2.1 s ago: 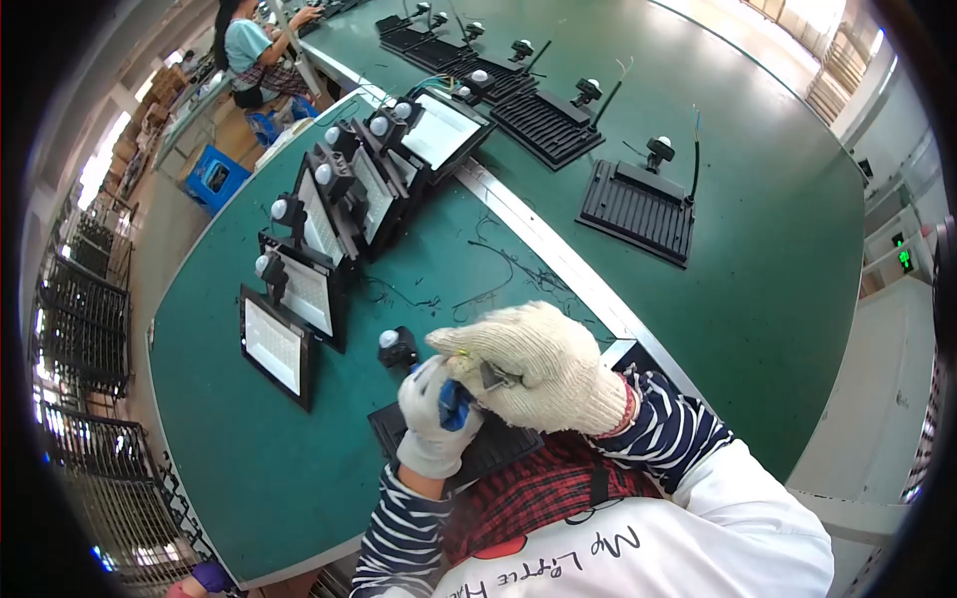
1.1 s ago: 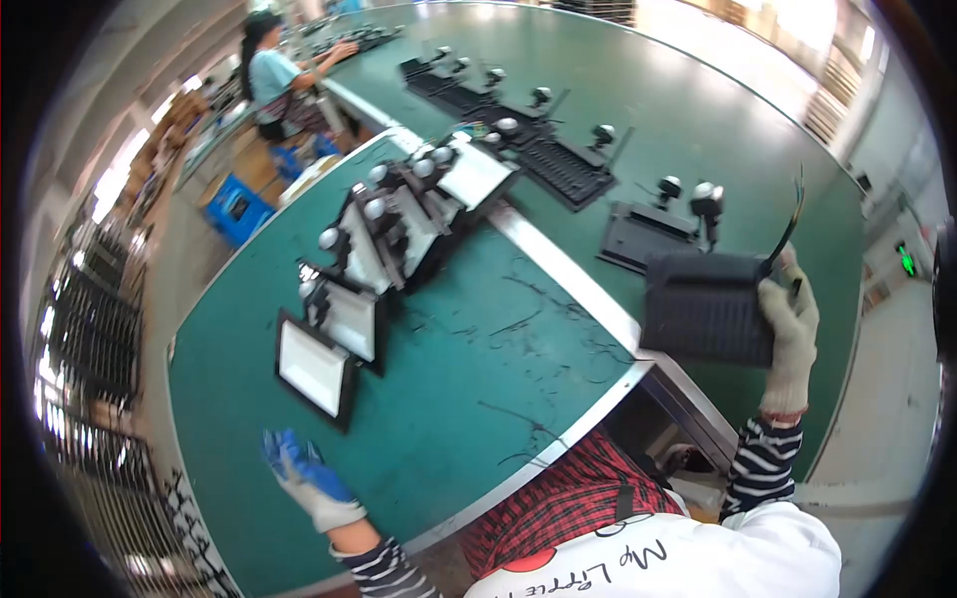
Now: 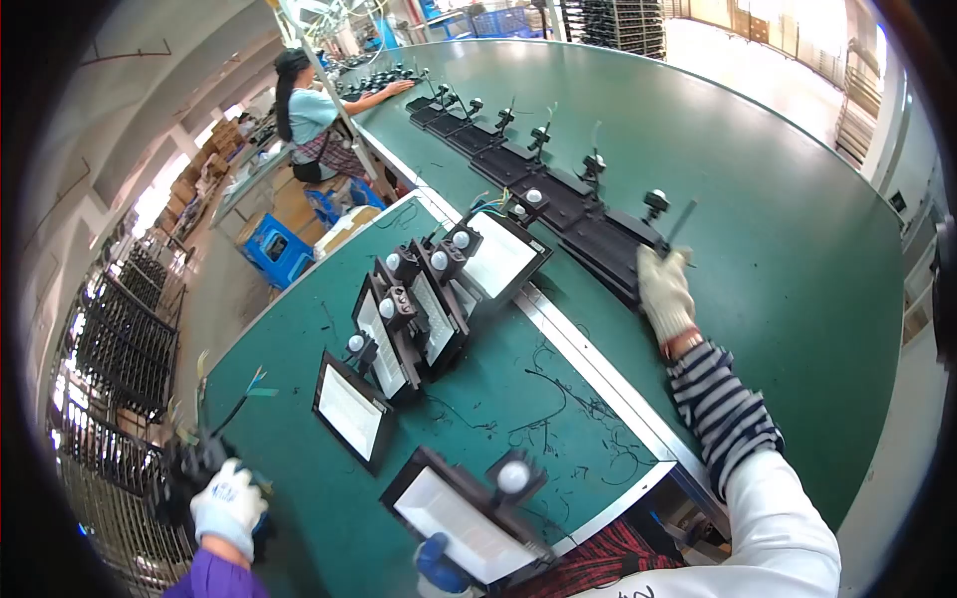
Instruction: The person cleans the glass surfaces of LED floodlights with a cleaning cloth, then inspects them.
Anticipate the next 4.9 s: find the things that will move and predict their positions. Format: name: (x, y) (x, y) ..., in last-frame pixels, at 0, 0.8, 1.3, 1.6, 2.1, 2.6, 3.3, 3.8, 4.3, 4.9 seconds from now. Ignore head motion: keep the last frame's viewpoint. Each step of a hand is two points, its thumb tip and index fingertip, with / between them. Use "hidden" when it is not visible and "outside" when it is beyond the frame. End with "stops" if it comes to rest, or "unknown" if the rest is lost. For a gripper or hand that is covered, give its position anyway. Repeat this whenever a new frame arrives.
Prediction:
black LED floodlight with sensor: (616, 254) (561, 218) stops
black LED floodlight with sensor: (467, 523) (505, 487) (509, 508) (510, 530) (503, 536) (486, 560) (488, 522) (483, 517) (487, 522) (474, 531)
small metal scraper blade: hidden (574, 475) (532, 469) (507, 463) hidden hidden (557, 454) (501, 466) (550, 465) hidden
left hand: (431, 540)/(436, 503) (524, 537)/(493, 500) (505, 538)/(476, 505) (497, 540)/(496, 506) (501, 537)/(495, 518) (438, 555)/(465, 518) (457, 548)/(429, 519) (451, 530)/(430, 500) (461, 537)/(439, 500) (465, 552)/(430, 495)
right hand: (651, 250)/(678, 257) (579, 487)/(582, 458) (521, 454)/(521, 421) (525, 474)/(512, 445) (445, 499)/(431, 471) (502, 530)/(518, 487) (559, 469)/(566, 436) (508, 476)/(501, 449) (559, 479)/(551, 450) (450, 518)/(439, 481)

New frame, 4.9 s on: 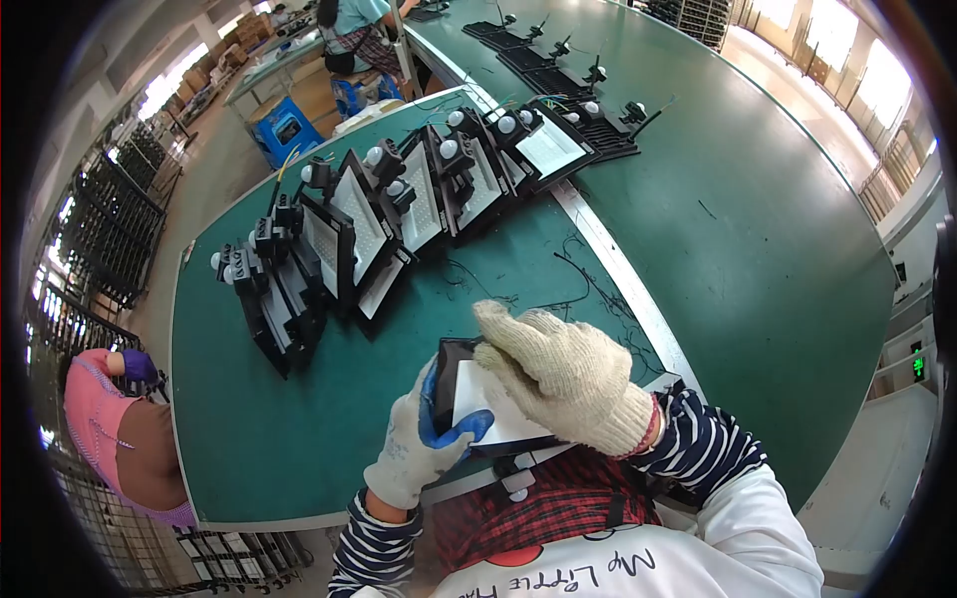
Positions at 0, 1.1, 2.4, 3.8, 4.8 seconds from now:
black LED floodlight with sensor: (493, 398) (521, 482) (493, 471) (457, 422) (438, 421)
small metal scraper blade: hidden (537, 415) (544, 449) hidden (541, 358)
left hand: (479, 423)/(449, 351) (460, 467)/(495, 421) (415, 424)/(450, 393) (424, 432)/(393, 393) (384, 452)/(363, 419)
right hand: (488, 362)/(486, 314) (549, 426)/(539, 398) (552, 429)/(542, 424) (450, 380)/(455, 346) (539, 371)/(544, 341)

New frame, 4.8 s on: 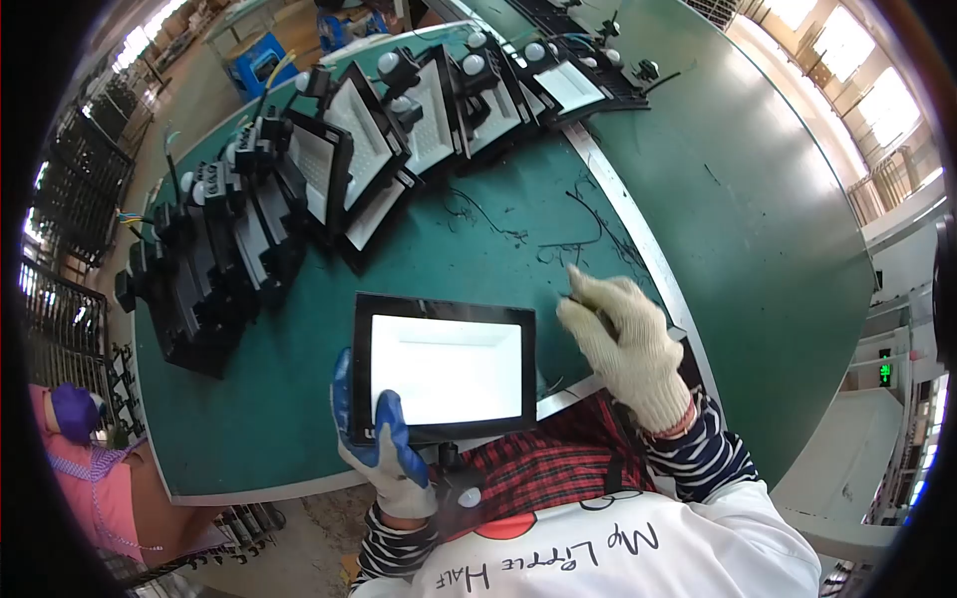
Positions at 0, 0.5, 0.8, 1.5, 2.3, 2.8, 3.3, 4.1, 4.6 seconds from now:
black LED floodlight with sensor: (446, 369) (459, 368) (473, 368) (445, 382) (505, 370) (500, 354) (525, 346) (540, 348) (534, 353)
small metal scraper blade: (568, 299) hidden hidden hidden (483, 204) hidden hidden (533, 251) (555, 280)
left hand: (383, 409)/(355, 368) (388, 407)/(353, 368) (409, 409)/(354, 357) (379, 380)/(370, 348) (444, 345)/(398, 312) (433, 321)/(391, 298) (463, 329)/(453, 287) (525, 286)/(512, 262) (527, 290)/(522, 261)
right hand: (567, 312)/(570, 280) (529, 358)/(535, 327) (535, 330)/(539, 307) (507, 457)/(484, 385) (457, 253)/(450, 220) (500, 224)/(475, 191) (524, 237)/(525, 229) (546, 254)/(521, 223) (572, 272)/(545, 236)

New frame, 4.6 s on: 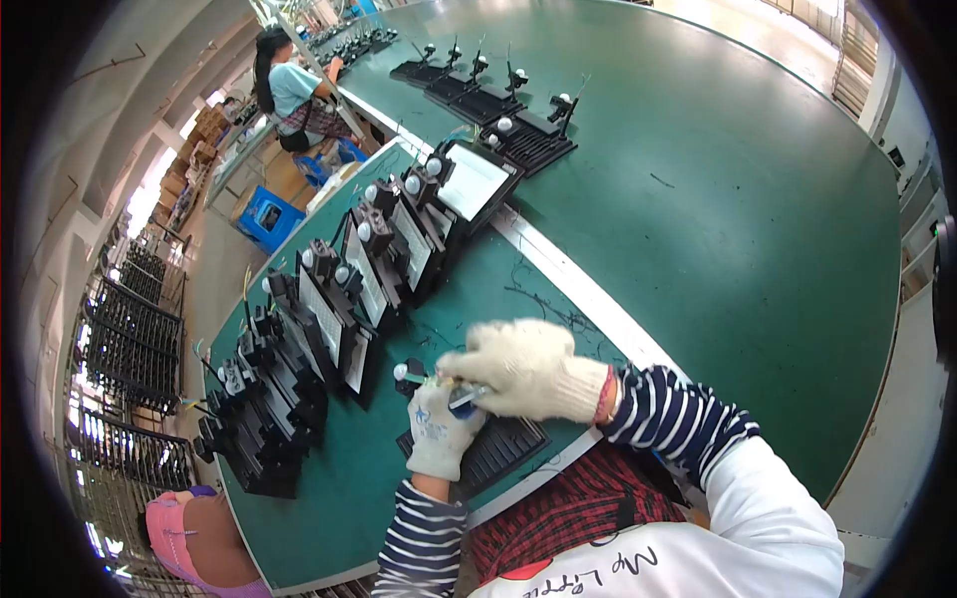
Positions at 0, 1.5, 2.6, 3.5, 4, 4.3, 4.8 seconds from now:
black LED floodlight with sensor: (486, 448) (487, 435) (616, 194) stops
black LED floodlight with sensor: (251, 457) (251, 457) (251, 457) (282, 537) (488, 432) (455, 405) (446, 416)
small metal scraper blade: (467, 396) (513, 313) hidden hidden hidden (532, 351) (532, 401)
left hand: (482, 392)/(470, 371) (482, 398)/(469, 361) (221, 447)/(189, 442) (199, 501)/(150, 508) (436, 497)/(402, 442) (441, 448)/(445, 429) (432, 452)/(442, 429)
right hand: (475, 387)/(453, 361) (486, 323)/(475, 303) (685, 203)/(694, 198) (421, 494)/(392, 422) (475, 441)/(455, 402) (544, 364)/(544, 337) (544, 414)/(545, 380)

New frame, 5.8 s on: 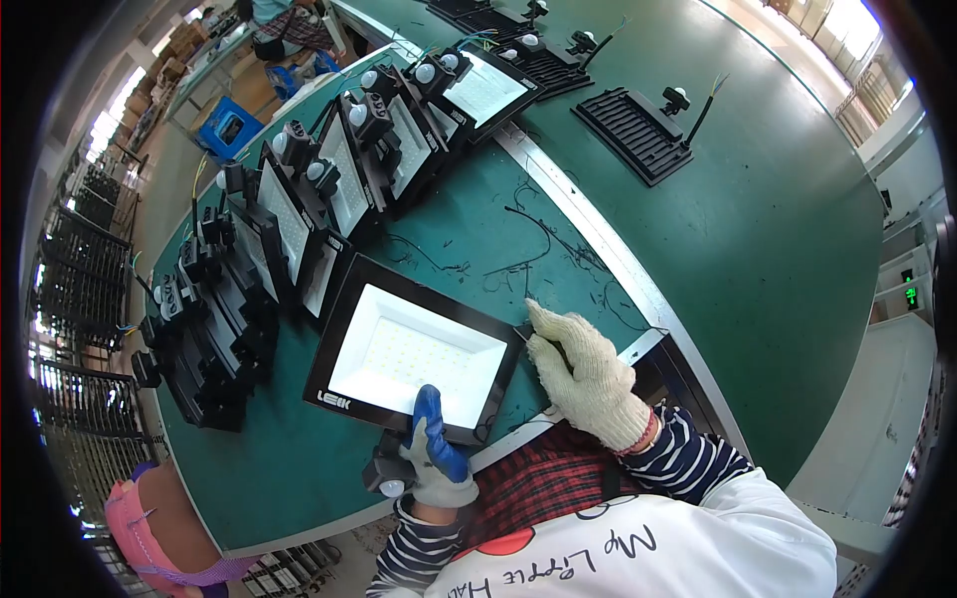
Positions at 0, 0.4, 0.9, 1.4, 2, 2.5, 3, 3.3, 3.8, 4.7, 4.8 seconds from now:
black LED floodlight with sensor: (417, 353) (446, 377) (457, 405) (462, 407) (418, 380) (396, 377) (373, 355) (415, 362) (436, 363) (487, 366) (491, 364)
small metal scraper blade: (525, 330) (520, 280) (513, 310) (533, 321) (539, 425) (502, 350) (573, 334) (545, 331) (528, 322) (516, 260) (493, 277)
left hand: (410, 401)/(425, 377) (411, 407)/(421, 375) (419, 426)/(445, 384) (428, 432)/(455, 384) (380, 411)/(403, 350) (335, 412)/(381, 368) (376, 401)/(382, 355) (439, 410)/(429, 378) (454, 418)/(457, 390) (475, 442)/(470, 406) (474, 440)/(464, 404)
right hand: (535, 350)/(533, 309) (535, 283)/(517, 241) (530, 313)/(512, 291) (555, 318)/(536, 303) (561, 428)/(530, 396) (536, 338)/(511, 328) (587, 349)/(579, 308) (560, 349)/(558, 308) (539, 335)/(535, 303) (535, 269)/(513, 239) (511, 282)/(483, 251)

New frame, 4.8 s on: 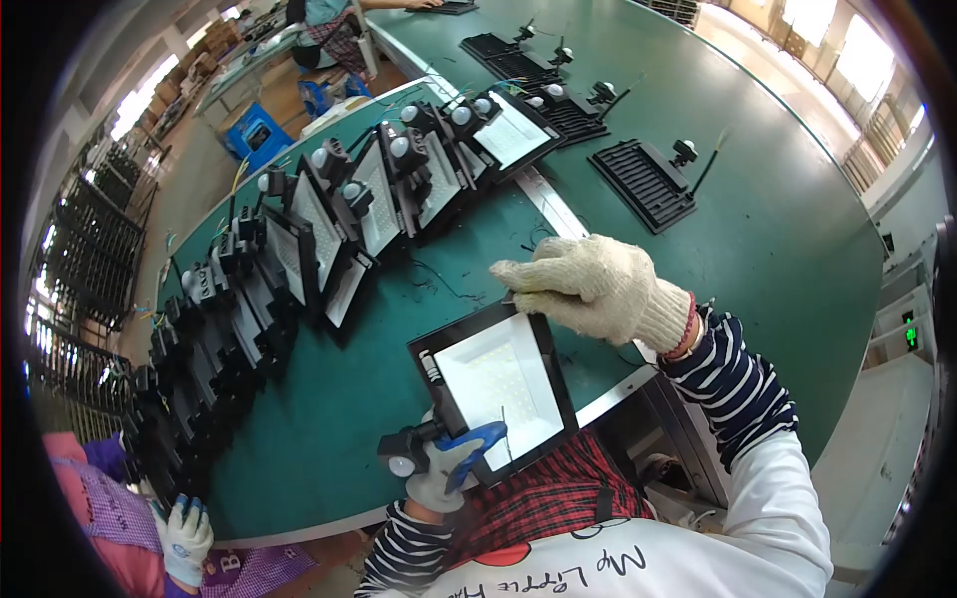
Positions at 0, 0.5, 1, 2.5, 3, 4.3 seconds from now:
black LED floodlight with sensor: (495, 389) (498, 391) (498, 456) (523, 415) (506, 445) (501, 470)
small metal scraper blade: (510, 300) (517, 341) (525, 389) (548, 333) (523, 374) hidden
left hand: (474, 456)/(468, 421) (462, 447)/(464, 395) (475, 477)/(457, 418) (521, 463)/(494, 408) (493, 469)/(494, 406) (501, 486)/(506, 446)
right hand: (525, 305)/(503, 277) (446, 385)/(427, 345) (556, 384)/(526, 361) (556, 350)/(557, 312) (541, 380)/(526, 349) (493, 397)/(473, 380)

